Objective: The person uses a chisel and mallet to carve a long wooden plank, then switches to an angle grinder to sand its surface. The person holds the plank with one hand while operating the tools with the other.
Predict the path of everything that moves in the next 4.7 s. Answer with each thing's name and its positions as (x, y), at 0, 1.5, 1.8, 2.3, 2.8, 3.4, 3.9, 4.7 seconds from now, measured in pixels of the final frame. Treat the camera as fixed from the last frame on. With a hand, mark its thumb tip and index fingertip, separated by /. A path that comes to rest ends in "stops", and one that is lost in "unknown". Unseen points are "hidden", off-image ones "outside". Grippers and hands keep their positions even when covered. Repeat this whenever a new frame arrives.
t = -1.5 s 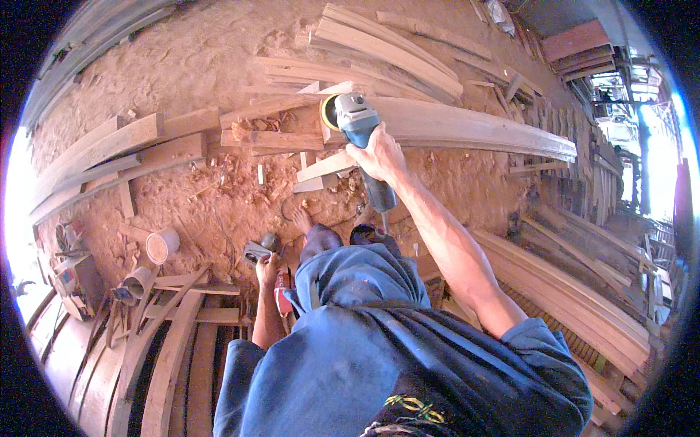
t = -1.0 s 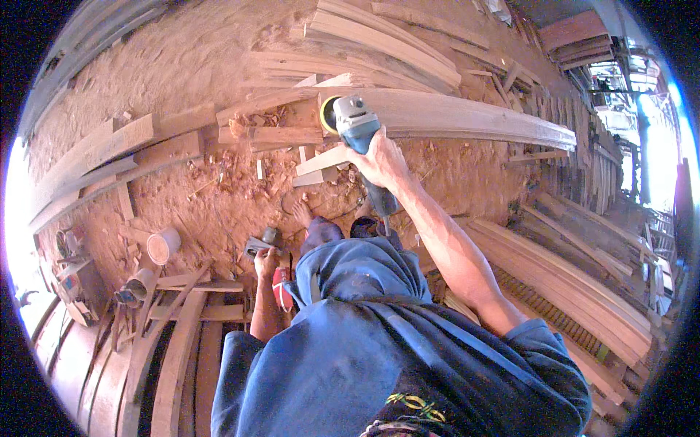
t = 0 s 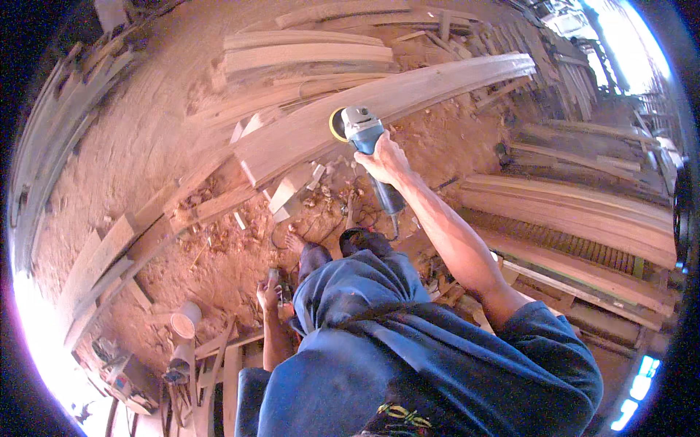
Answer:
blue and silver angle grinder with yellow sanding disc: (369, 141) (282, 166) (295, 155) (411, 102) (430, 97) (277, 161) (387, 113) (311, 141)
left hand: (271, 278)/(271, 279) (289, 290)/(290, 291) (282, 293)/(284, 296) (284, 244)/(284, 246) (307, 261)/(306, 266) (279, 295)/(282, 298) (288, 286)/(290, 288) (281, 294)/(283, 295)
right hand: (358, 156)/(386, 138) (284, 184)/(301, 149) (294, 170)/(313, 138) (405, 112)/(425, 102) (422, 104)/(433, 101) (276, 177)/(293, 148) (378, 123)/(399, 112) (305, 161)/(328, 131)

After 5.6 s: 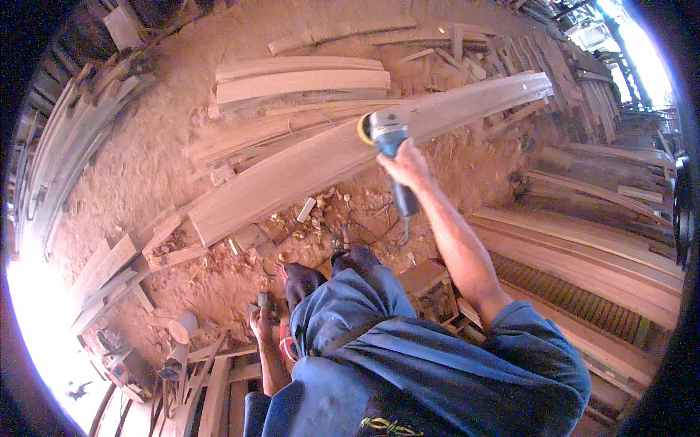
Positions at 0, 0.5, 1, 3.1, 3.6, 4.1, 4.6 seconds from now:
blue and silver angle grinder with yellow sanding disc: (392, 144) (399, 156) (279, 212) (341, 173) (346, 169) (442, 124) (491, 110)
left hand: (265, 307)/(264, 308) (286, 302)/(286, 305) (268, 325)/(271, 326) (319, 300)/(318, 301) (296, 311)/(298, 311) (358, 250)/(356, 251) (434, 210)/(425, 212)
right hand: (380, 157)/(405, 145) (389, 170)/(414, 154) (275, 233)/(298, 192) (340, 184)/(356, 160) (345, 183)/(359, 161) (439, 135)/(453, 121) (485, 115)/(496, 111)

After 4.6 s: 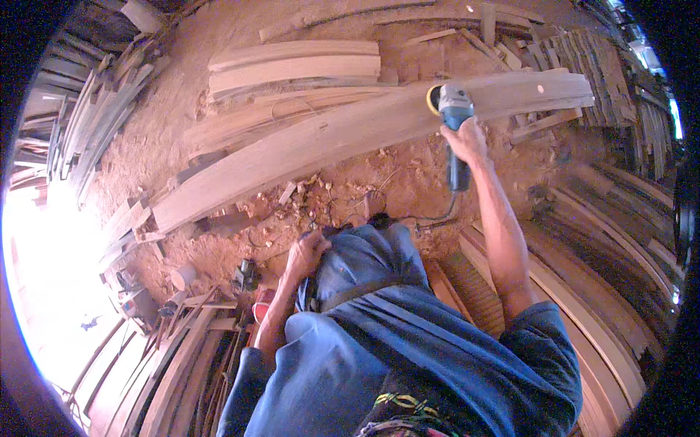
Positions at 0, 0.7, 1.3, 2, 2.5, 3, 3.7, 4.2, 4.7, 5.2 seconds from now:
blue and silver angle grinder with yellow sanding disc: (457, 119) (319, 159) (282, 174) (461, 114) (275, 170) (353, 145) (405, 133) (280, 184) (440, 137) (376, 145)
left hand: (327, 242)/(322, 241) (282, 258)/(287, 260) (277, 263)/(277, 266) (300, 241)/(298, 244) (287, 265)/(287, 268) (286, 263)/(286, 265) (300, 251)/(299, 253) (290, 272)/(290, 276) (296, 243)/(295, 243) (302, 260)/(301, 263)
right hand: (442, 128)/(468, 121) (312, 176)/(337, 153) (280, 190)/(300, 167) (443, 119)/(472, 116) (274, 186)/(292, 165) (344, 159)/(372, 142) (392, 144)/(420, 131) (284, 196)/(300, 175) (427, 147)/(457, 138) (368, 160)/(393, 146)

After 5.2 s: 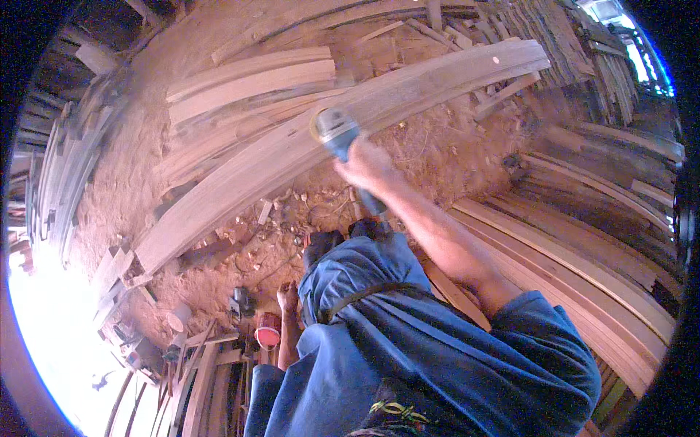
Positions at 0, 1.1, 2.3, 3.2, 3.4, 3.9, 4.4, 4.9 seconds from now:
blue and silver angle grinder with yellow sanding disc: (346, 145) (316, 159) (457, 85) (337, 153) (399, 125) (496, 88) (414, 111) (418, 100)
left hand: (293, 278)/(293, 281) (285, 274)/(286, 277) (311, 233)/(311, 238) (322, 265)/(322, 269) (325, 266)/(324, 269) (346, 211)/(343, 210) (343, 234)/(339, 239) (335, 234)/(334, 239)
right hand: (341, 161)/(362, 142) (312, 174)/(334, 150) (446, 89)/(466, 86) (342, 168)/(356, 144) (394, 138)/(413, 122) (488, 90)/(502, 89) (416, 125)/(428, 111) (418, 113)/(431, 98)

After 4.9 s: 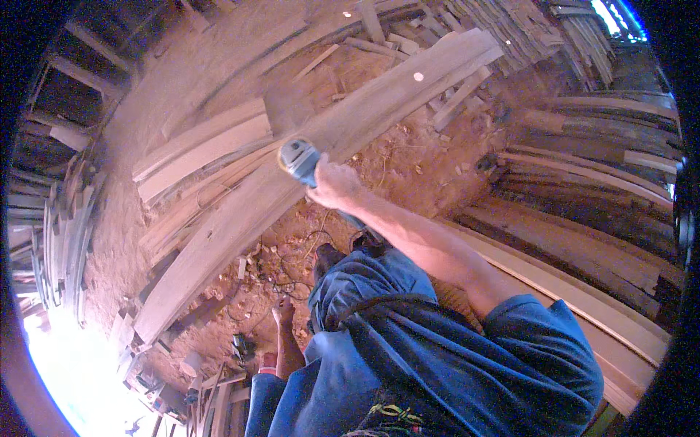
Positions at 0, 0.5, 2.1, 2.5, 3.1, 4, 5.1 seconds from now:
blue and silver angle grinder with yellow sanding disc: (310, 173) (428, 84) (477, 71) (435, 90) (427, 89) (453, 73) (481, 59)
left hand: (287, 294)/(289, 298) (307, 263)/(306, 267) (371, 181)/(367, 186) (363, 228)/(358, 235) (357, 219)/(356, 224) (391, 183)/(387, 187) (400, 171)/(397, 175)
right hand: (311, 188)/(325, 164) (418, 88)/(436, 84) (473, 75)/(485, 71) (436, 101)/(444, 88) (428, 101)/(438, 84) (458, 85)/(461, 72) (482, 66)/(486, 57)

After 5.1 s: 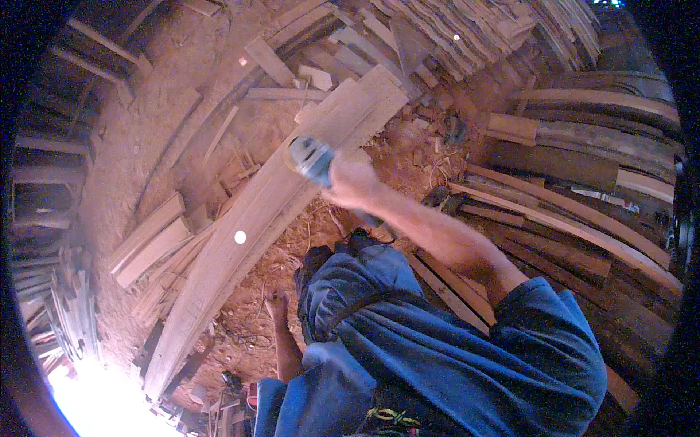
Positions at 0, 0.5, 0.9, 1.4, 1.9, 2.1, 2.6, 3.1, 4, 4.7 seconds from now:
blue and silver angle grinder with yellow sanding disc: (324, 170) (359, 124) (408, 98) (367, 163) (363, 155) (384, 128) (376, 144) (371, 136) (351, 148) (401, 120)
left hand: (281, 288)/(281, 290) (293, 286)/(290, 288) (276, 219)/(242, 193) (283, 225)/(260, 196) (313, 230)/(282, 209) (313, 230)/(283, 209) (309, 234)/(283, 210) (310, 235)/(284, 209) (307, 233)/(281, 212) (292, 251)/(262, 237)
right hand: (323, 187)/(336, 160) (354, 138)/(375, 116) (394, 109)/(416, 95) (366, 180)/(381, 155) (361, 171)/(379, 140) (378, 144)/(402, 118) (373, 162)/(393, 136) (367, 154)/(386, 133) (348, 170)/(367, 137) (386, 136)/(409, 117)

